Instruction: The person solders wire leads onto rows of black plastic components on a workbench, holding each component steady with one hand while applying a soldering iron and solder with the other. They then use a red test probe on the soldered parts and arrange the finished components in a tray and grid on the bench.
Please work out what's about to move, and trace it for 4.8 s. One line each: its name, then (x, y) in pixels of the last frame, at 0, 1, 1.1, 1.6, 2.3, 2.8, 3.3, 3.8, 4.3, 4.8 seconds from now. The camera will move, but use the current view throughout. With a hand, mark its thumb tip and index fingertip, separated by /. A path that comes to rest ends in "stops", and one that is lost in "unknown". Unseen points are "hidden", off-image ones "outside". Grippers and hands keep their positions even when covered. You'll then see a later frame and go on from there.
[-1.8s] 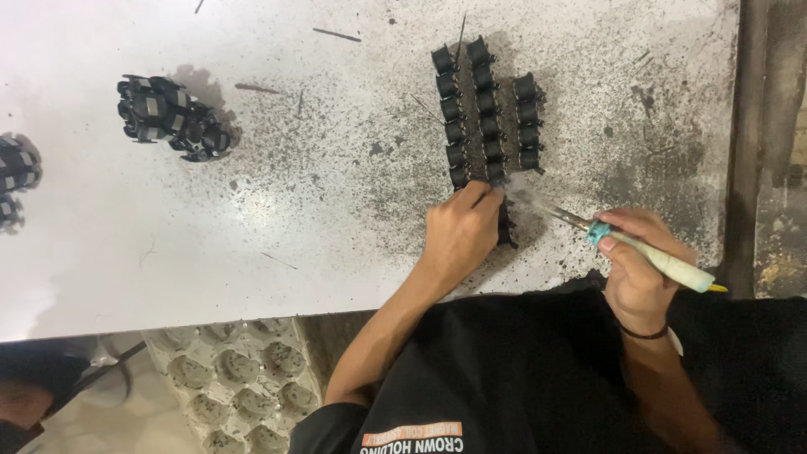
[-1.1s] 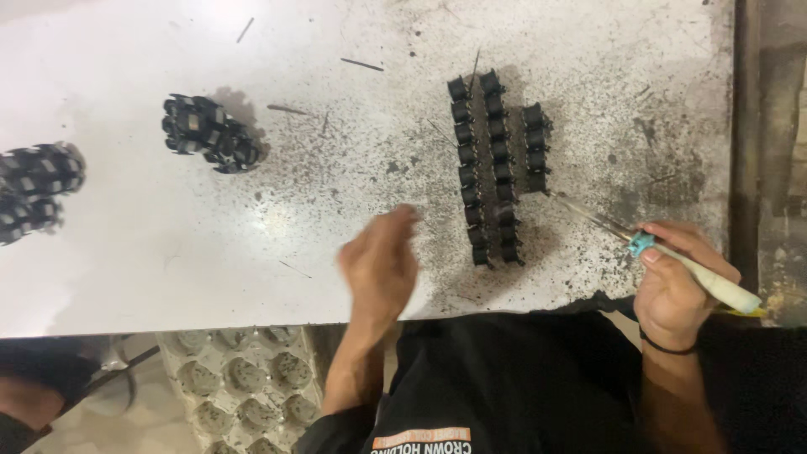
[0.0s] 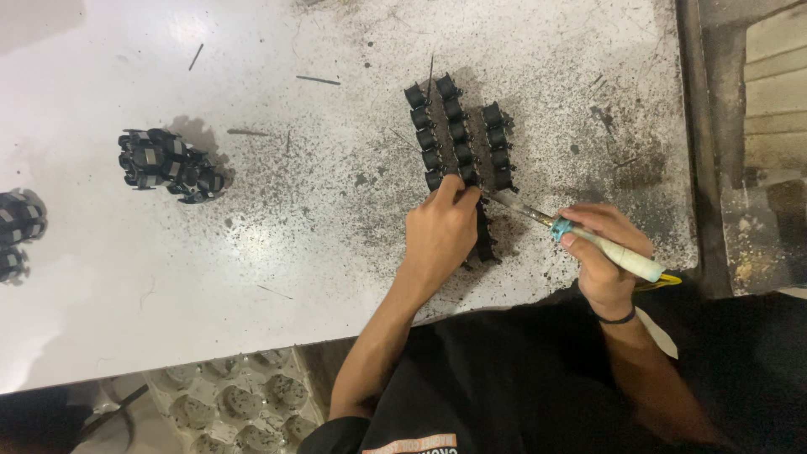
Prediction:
cream soldering iron with teal collar: (579, 235) (578, 226) (577, 227) (577, 230) (581, 229) (604, 219) (572, 215) stops
left hand: (469, 205)/(476, 194) (467, 202)/(472, 191) (467, 201)/(471, 191) (468, 197)/(471, 193) (470, 195)/(468, 193) (467, 197)/(467, 194) (451, 183)/(463, 164) (461, 185)/(468, 173) stops
right hand: (570, 235)/(566, 215) (569, 230)/(566, 208) (569, 230)/(565, 208) (567, 233)/(567, 212) (576, 230)/(571, 208) (597, 218)/(597, 199) (565, 217)/(561, 194) stops

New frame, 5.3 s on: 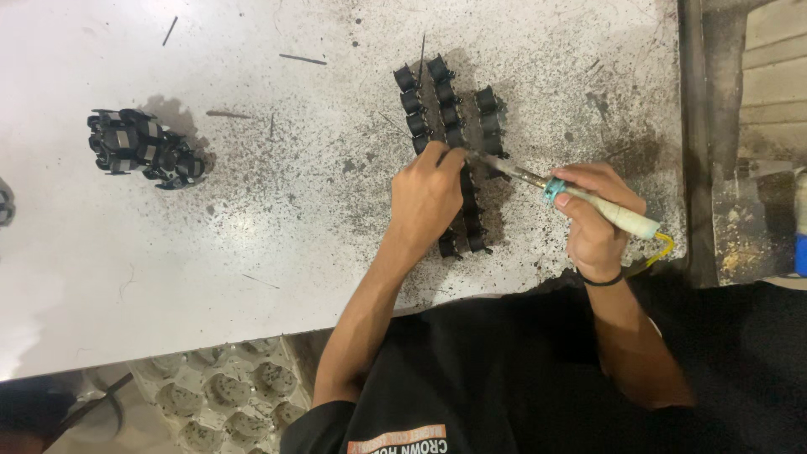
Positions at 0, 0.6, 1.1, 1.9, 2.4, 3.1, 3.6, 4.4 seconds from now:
cream soldering iron with teal collar: (571, 195) (567, 179) (566, 176) (575, 169) (574, 166) (585, 141) (555, 150) (564, 145)
thin solder wire: hidden (389, 290) (393, 288) (399, 282) (398, 285) (396, 287) (396, 282) (397, 276)
left hand: (453, 166)/(459, 158) (429, 117)/(445, 91) (445, 144)/(457, 133) (450, 146)/(458, 135) (454, 139)/(459, 135) (429, 136)/(444, 129) (438, 124)/(443, 112) (450, 125)/(455, 113)
right hand: (564, 197)/(562, 176) (562, 182)/(559, 157) (560, 178)/(557, 156) (569, 171)/(565, 149) (570, 171)/(565, 149) (581, 146)/(576, 122) (550, 153)/(547, 127) (560, 151)/(555, 126)

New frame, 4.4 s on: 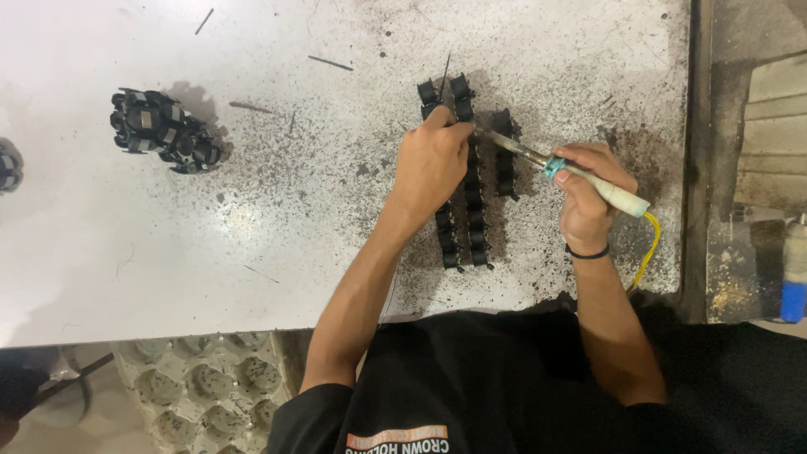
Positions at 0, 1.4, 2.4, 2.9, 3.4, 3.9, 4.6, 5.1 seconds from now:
cream soldering iron with teal collar: (570, 173) (560, 170) (564, 137) (552, 144) (555, 142) (551, 140) (552, 143) (559, 119)
thin solder wire: (395, 282) (390, 279) hidden hidden hidden hidden hidden (382, 253)
left hand: (462, 141)/(468, 131) (458, 131)/(460, 126) (441, 67)/(456, 55) (450, 112)/(457, 101) (453, 110)/(456, 104) (450, 110)/(456, 102) (450, 106)/(452, 101) (429, 63)/(442, 51)
right hand: (565, 178)/(563, 154) (555, 175)/(554, 151) (555, 136)/(557, 116) (543, 145)/(545, 126) (549, 140)/(548, 124) (546, 140)/(545, 125) (543, 141)/(543, 123) (555, 120)/(556, 101)

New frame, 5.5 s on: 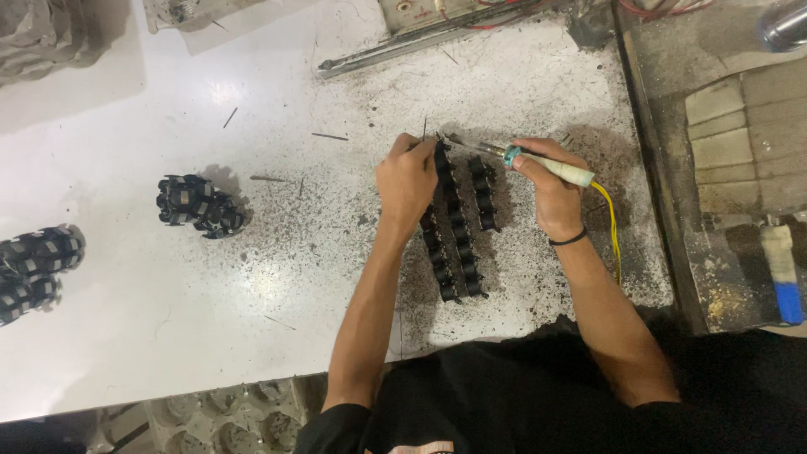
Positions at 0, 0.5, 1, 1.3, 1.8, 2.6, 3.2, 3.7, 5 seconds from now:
cream soldering iron with teal collar: (525, 159) (530, 158) (531, 161) (533, 159) (532, 160) (589, 170) (576, 195) stops
left hand: (429, 151)/(435, 140) (437, 143)/(440, 140) (437, 143)/(441, 137) (438, 143)/(441, 138) (439, 140)/(439, 139) (441, 147)/(441, 142) (474, 167)/(479, 162) stops
right hand: (519, 161)/(519, 144) (526, 160)/(523, 144) (528, 158)/(524, 145) (529, 158)/(527, 144) (527, 162)/(526, 145) (587, 168)/(584, 153) (572, 196)/(568, 180) stops

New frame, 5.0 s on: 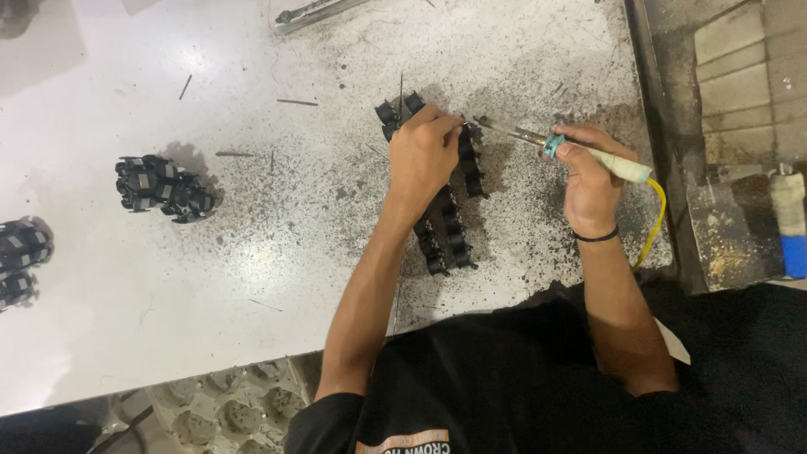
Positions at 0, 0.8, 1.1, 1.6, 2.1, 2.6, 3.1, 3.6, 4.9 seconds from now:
cream soldering iron with teal collar: (569, 150) (598, 152) (591, 160) (594, 160) (591, 159) (626, 220) (766, 295) (742, 220) (751, 222)
blue-handled soldering iron: (789, 204) (789, 204) (789, 204) (789, 204) (789, 204) (789, 204) (789, 204) (789, 204) (657, 279)
thin solder wire: (398, 290) (419, 249) (429, 230) (433, 241) (432, 246) (419, 254) (426, 268) (433, 281) (472, 270)
left hand: (456, 127)/(459, 121) (450, 137)/(446, 124) (427, 165)/(433, 157) (438, 183)/(436, 180) (430, 186)/(432, 187) (399, 186)/(407, 176) (419, 198)/(419, 196) (442, 216)/(439, 217) (489, 216)/(487, 216)
right hand: (568, 149)/(561, 134) (591, 151)/(589, 135) (584, 156)/(582, 145) (585, 154)/(579, 140) (582, 153)/(575, 142) (598, 210)/(596, 195) (761, 296)/(745, 273) (697, 251)/(720, 241) (616, 283)/(643, 281)

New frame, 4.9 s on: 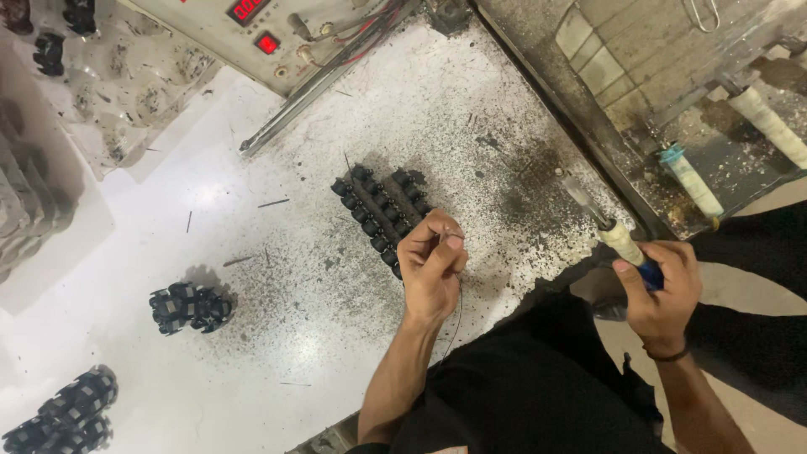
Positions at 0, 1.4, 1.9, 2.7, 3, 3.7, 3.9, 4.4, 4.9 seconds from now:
blue-handled soldering iron: (623, 245) (528, 184) (518, 195) (523, 191) (525, 187) (524, 187) (542, 183) (531, 205) (532, 204)
thin solder wire: (459, 293) (412, 345) hidden hidden hidden (417, 347) (414, 348) hidden hidden
left hand: (456, 240)/(455, 241) (402, 217)/(411, 202) (414, 204)/(416, 192) (422, 197)/(421, 188) (422, 197)/(421, 191) (424, 193)/(423, 189) (418, 200)/(415, 196) (434, 217)/(434, 202) (434, 217)/(437, 206)
right hand: (615, 261)/(640, 250) (547, 182)/(520, 170) (512, 200)/(505, 185) (520, 189)/(512, 179) (527, 186)/(520, 176) (526, 185)/(516, 175) (548, 179)/(538, 170) (540, 204)/(531, 193) (542, 203)/(533, 193)

